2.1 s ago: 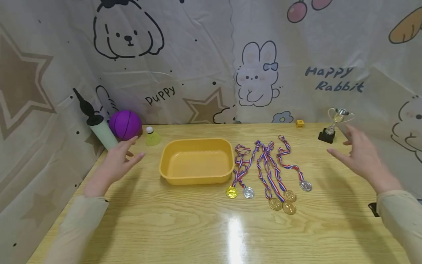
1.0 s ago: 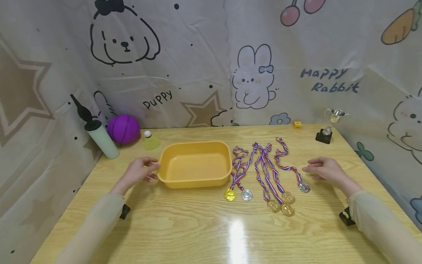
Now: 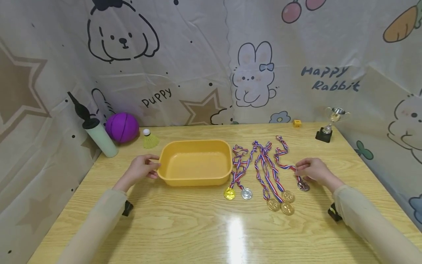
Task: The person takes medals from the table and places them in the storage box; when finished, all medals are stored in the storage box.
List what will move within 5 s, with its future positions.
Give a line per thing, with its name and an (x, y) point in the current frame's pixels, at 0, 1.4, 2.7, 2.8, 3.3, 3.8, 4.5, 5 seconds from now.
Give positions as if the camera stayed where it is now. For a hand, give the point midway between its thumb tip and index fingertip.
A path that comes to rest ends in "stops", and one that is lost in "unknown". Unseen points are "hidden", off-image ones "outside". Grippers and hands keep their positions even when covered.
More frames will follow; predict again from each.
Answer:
silver medal with striped ribbon: (303, 186) (292, 176) (307, 150) (308, 146) (287, 135) (247, 119) (218, 155) (210, 170)
right hand: (293, 169) (292, 161) (301, 133) (301, 128) (278, 115) (244, 99) (215, 138) (206, 154)

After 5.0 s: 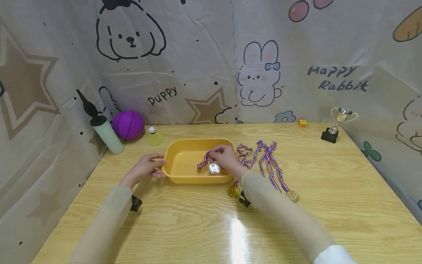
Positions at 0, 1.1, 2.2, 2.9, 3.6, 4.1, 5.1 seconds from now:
right hand: (211, 153) (209, 161) (260, 149) (284, 176) (278, 179) (278, 181) (285, 178)

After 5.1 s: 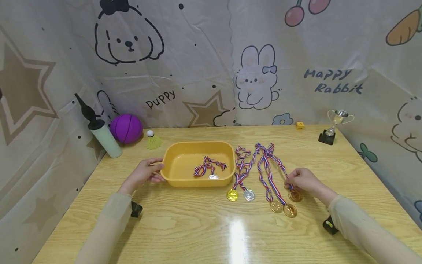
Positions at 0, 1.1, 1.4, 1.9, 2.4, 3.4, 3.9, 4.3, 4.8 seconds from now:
bronze medal with striped ribbon: (295, 196) (294, 196) (293, 196) (293, 195) (294, 195) (293, 174) (289, 147) (262, 148) (223, 158)
right hand: (284, 180) (283, 179) (283, 179) (282, 179) (280, 179) (282, 156) (279, 128) (251, 128) (215, 142)

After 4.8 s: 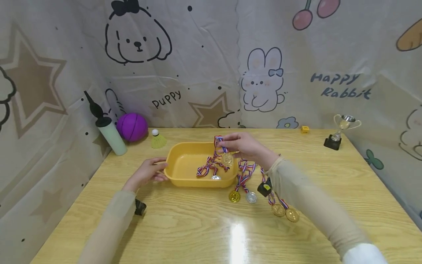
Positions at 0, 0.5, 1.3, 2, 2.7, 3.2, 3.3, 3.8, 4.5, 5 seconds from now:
bronze medal with striped ribbon: (227, 159) (219, 174) (217, 175) (222, 178) stops
right hand: (219, 143) (210, 161) (210, 166) (215, 159) (263, 165) (278, 186) (278, 189) (275, 193) (275, 192) (281, 182)

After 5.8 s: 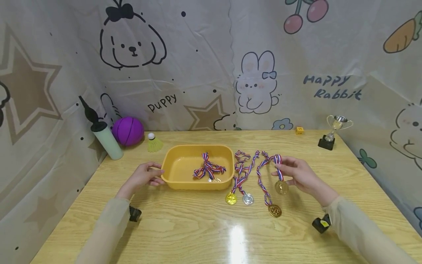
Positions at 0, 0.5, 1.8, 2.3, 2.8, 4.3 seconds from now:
bronze medal with striped ribbon: (282, 188) (259, 165) (218, 173) (216, 177) stops
right hand: (272, 163) (251, 139) (207, 156) (205, 162) (204, 162) (259, 167)

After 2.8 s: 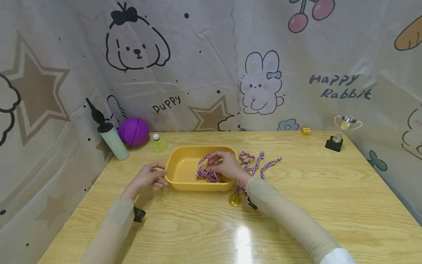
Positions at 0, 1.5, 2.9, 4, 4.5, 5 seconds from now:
bronze medal with striped ribbon: (279, 213) (279, 213) (279, 213) (277, 205) stops
right hand: (207, 163) (263, 169) (265, 194) (267, 185) stops

